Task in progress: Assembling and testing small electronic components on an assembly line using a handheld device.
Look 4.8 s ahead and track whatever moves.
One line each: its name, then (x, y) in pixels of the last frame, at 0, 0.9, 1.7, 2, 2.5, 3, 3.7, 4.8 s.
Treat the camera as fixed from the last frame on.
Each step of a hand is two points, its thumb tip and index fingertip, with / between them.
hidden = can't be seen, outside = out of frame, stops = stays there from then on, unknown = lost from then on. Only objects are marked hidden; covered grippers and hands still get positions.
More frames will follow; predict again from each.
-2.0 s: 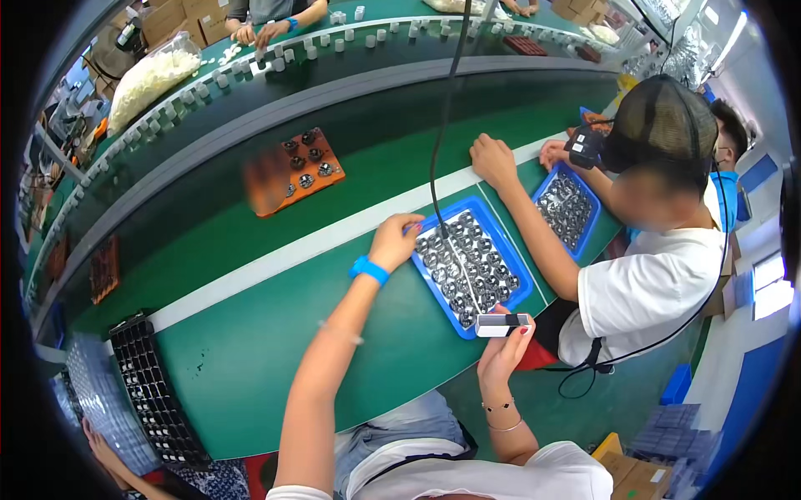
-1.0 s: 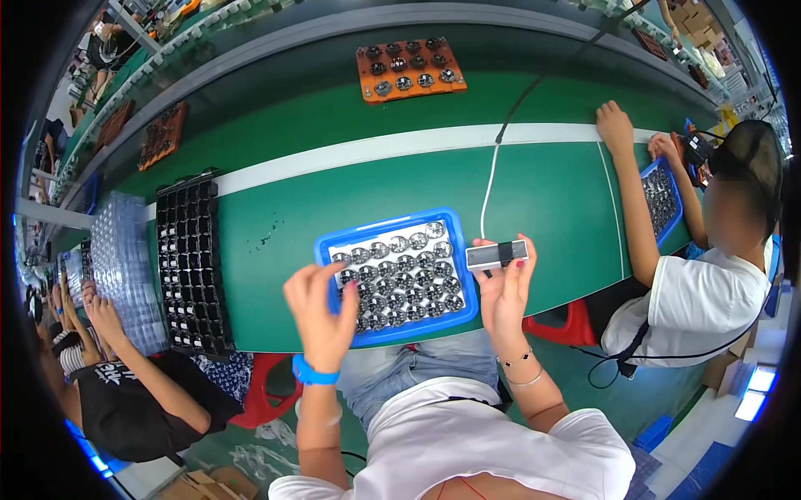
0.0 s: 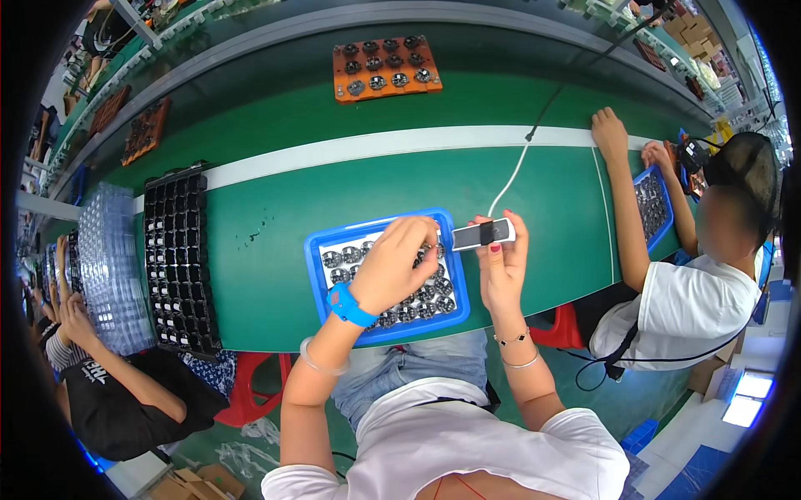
white corded handheld tester with black tape: (483, 234) (498, 241) (515, 235) (535, 228) (519, 235) (541, 231) (544, 245) (562, 259)
small round metal component: (439, 270) (439, 270) (439, 270) (439, 270) (460, 254) (482, 237) hidden hidden
small round metal component: (443, 286) (443, 286) (443, 286) (443, 286) (443, 286) (443, 286) hidden (518, 257)
left hand: (434, 257)/(435, 241) (469, 254)/(482, 213) (488, 251)/(495, 206) (469, 236)/(477, 222) (500, 246)/(496, 237) (508, 246)/(513, 219) (527, 254)/(525, 247) (545, 267)/(543, 259)
right hand: (488, 243)/(502, 212) (489, 257)/(505, 222) (508, 251)/(528, 220) (535, 240)/(551, 212) (508, 248)/(518, 220) (543, 243)/(554, 212) (534, 258)/(544, 230) (553, 272)/(568, 245)

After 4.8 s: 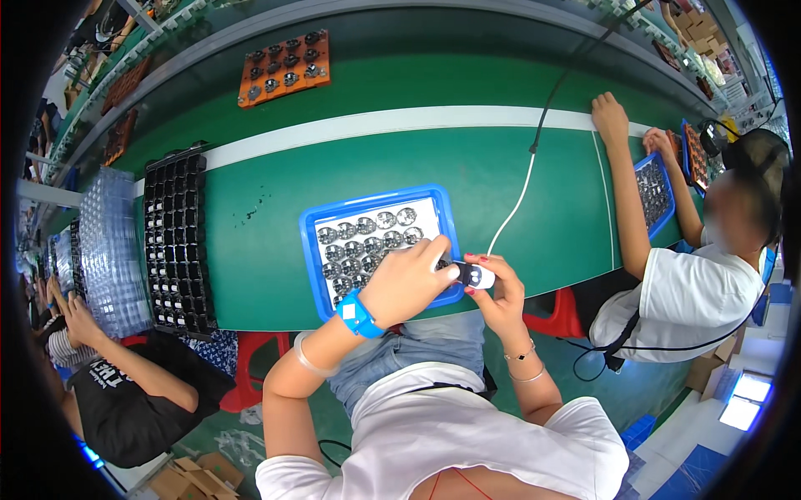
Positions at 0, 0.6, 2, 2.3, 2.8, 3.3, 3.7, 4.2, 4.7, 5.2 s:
white corded handheld tester with black tape: (471, 275) (516, 243) (514, 276) (527, 268) (539, 240) (526, 255) (511, 243) (547, 225) (496, 213) (476, 199)
small round metal component: (377, 291) (377, 291) (478, 267) (482, 261) (486, 255) hidden hidden hidden hidden hidden
small round metal component: (405, 216) (405, 216) (405, 216) (405, 216) (405, 216) (405, 216) (405, 216) (405, 216) (405, 216) (455, 206)
left hand: (447, 283)/(444, 274) (416, 215)/(404, 211) (474, 281)/(478, 273) (479, 275)/(481, 266) (483, 268)/(485, 261) (503, 269)/(500, 261) (482, 261)/(479, 250) (234, 90)/(229, 92) (267, 114)/(265, 99) (452, 211)/(448, 202)
right hand: (462, 289)/(476, 261) (523, 249)/(540, 225) (492, 277)/(504, 270) (499, 265)/(515, 259) (513, 233)/(531, 230) (506, 261)/(533, 240) (495, 252)/(522, 226) (555, 225)/(566, 210) (477, 235)/(499, 199) (471, 214)/(479, 184)

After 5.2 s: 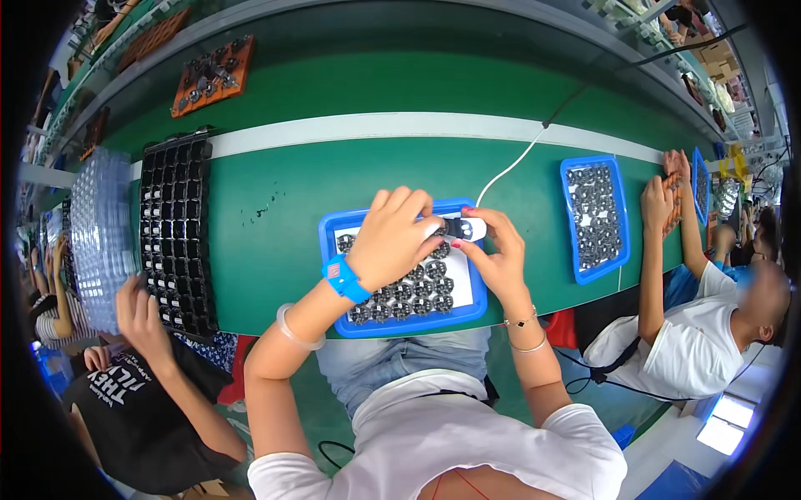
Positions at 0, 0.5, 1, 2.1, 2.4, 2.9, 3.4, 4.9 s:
white corded handheld tester with black tape: (463, 229) (470, 250) (502, 233) (473, 288) (479, 280) (490, 279) (478, 306) (460, 226)
small round metal component: (438, 229) (454, 220) stops
small round metal component: (439, 250) (439, 250) (449, 242) stops
small round metal component: (436, 269) (436, 269) (436, 269) (454, 255) stops
small round metal component: (443, 286) (443, 286) (443, 286) (452, 282) (454, 281) (459, 277) stops
small round metal component: (443, 304) (443, 304) (443, 304) (443, 304) (443, 304) (443, 304) (456, 299) (466, 298)
small round metal component: (410, 234) (410, 234) (410, 234) (410, 234) (410, 234) (410, 234) (410, 234) (428, 228)
left hand: (438, 241)/(434, 232) (450, 229)/(446, 228) (443, 256)/(440, 251) (447, 270)/(449, 259) (450, 297)/(452, 286) (456, 292)/(455, 283) (455, 292)/(455, 279) (421, 241)/(419, 236)
right hand: (456, 244)/(469, 214) (459, 264)/(472, 232) (502, 243)/(517, 215) (465, 300)/(473, 274) (470, 296)/(483, 266) (486, 293)/(508, 261) (465, 319)/(478, 294) (454, 241)/(467, 212)

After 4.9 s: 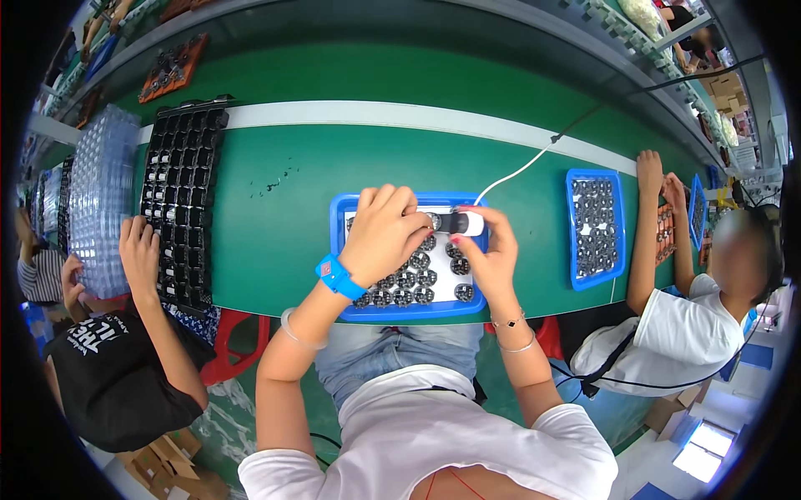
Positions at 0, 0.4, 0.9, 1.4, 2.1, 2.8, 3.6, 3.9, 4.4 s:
white corded handheld tester with black tape: (462, 224) (453, 250) (458, 242) (488, 241) (450, 266) (454, 265) (455, 287) (490, 286) (453, 307)
small round metal component: (419, 260) (419, 260) (419, 260) (419, 260) (425, 262) (432, 257) (438, 251) stops
left hand: (423, 234)/(422, 229) (431, 227)/(432, 217) (429, 254)/(431, 246) (429, 249)/(429, 242) (423, 273)/(422, 262) (424, 272)/(428, 265) (429, 284)/(429, 276) (430, 290)/(434, 285) (427, 304)/(427, 295)
right hand: (455, 238)/(470, 211) (444, 263)/(459, 236) (450, 260)/(464, 231) (474, 257)/(498, 231) (442, 281)/(456, 255) (447, 279)/(462, 255) (447, 300)/(460, 277) (483, 305)/(502, 274) (445, 321)/(458, 298)

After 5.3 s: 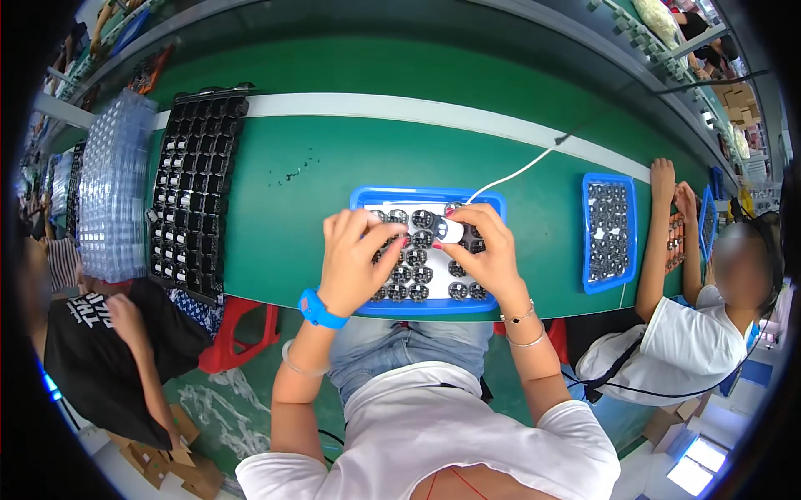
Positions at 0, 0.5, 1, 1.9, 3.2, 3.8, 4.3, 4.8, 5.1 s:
white corded handheld tester with black tape: (447, 230) (465, 244) (454, 245) (457, 258) (451, 304) (490, 263) (428, 222) (466, 216) (431, 246)
small round metal component: (416, 257) (416, 257) (420, 257) (427, 256) (438, 249) stops
small round metal component: (422, 274) (422, 274) (422, 274) (422, 274) (440, 267) (440, 267) (440, 267) (440, 267) hidden
small round metal component: (418, 292) (418, 292) (418, 292) (418, 292) (418, 292) (436, 294) stops
left hand: (402, 244)/(405, 233) (423, 224)/(425, 218) (427, 252)/(426, 242) (424, 273)/(423, 262) (433, 282)/(432, 273) (432, 312)/(432, 304) (393, 253)/(389, 245) (403, 227)/(403, 220) (408, 224)/(407, 216)
right hand: (442, 247)/(453, 218) (460, 256)/(477, 231) (451, 261)/(463, 234) (456, 272)/(467, 248) (447, 317)/(459, 295) (485, 279)/(505, 249) (428, 241)/(431, 212) (460, 232)/(478, 205) (427, 264)/(434, 235)

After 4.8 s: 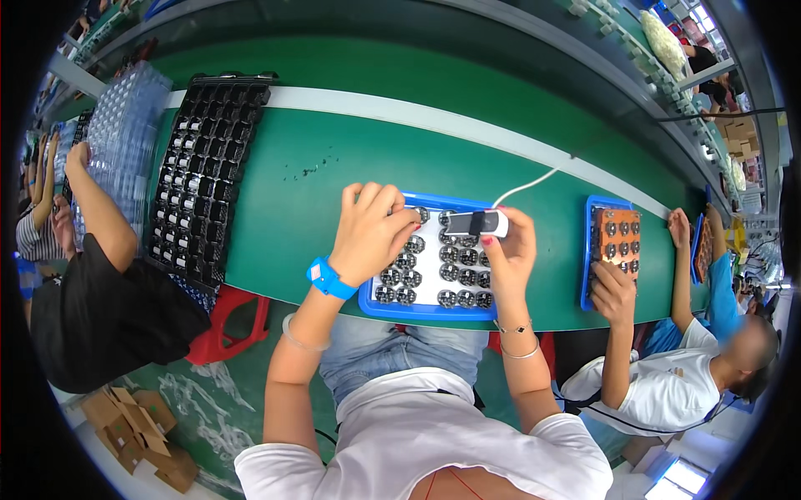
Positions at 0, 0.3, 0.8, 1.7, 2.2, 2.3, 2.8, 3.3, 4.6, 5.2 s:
white corded handheld tester with black tape: (477, 224) (441, 250) (454, 243) (469, 256) (437, 288) (438, 288) (452, 280) (454, 287) (461, 292) (462, 292)
small round metal component: (414, 244) (414, 244) (424, 242) (428, 233) stops
small round metal component: (405, 261) (405, 261) (411, 259) (420, 256) stops
small round metal component: (411, 279) (411, 279) (411, 279) (411, 279) (413, 278) (413, 278) (419, 273) (426, 273) stops
left hand: (414, 230)/(415, 223) (419, 226)/(419, 219) (415, 256)/(416, 247) (410, 271)/(412, 263) (411, 281)/(412, 264) (409, 291)/(411, 275) (409, 288)/(414, 282) (422, 288)/(423, 280) (423, 290)/(439, 261) (425, 290)/(438, 263)
right hand: (470, 239)/(489, 214) (435, 267)/(446, 239) (452, 259)/(466, 233) (467, 270)/(485, 246) (435, 304)/(442, 279) (436, 304)/(442, 278) (451, 296)/(464, 271) (450, 303)/(464, 278) (454, 306)/(471, 283) (456, 303)/(474, 283)

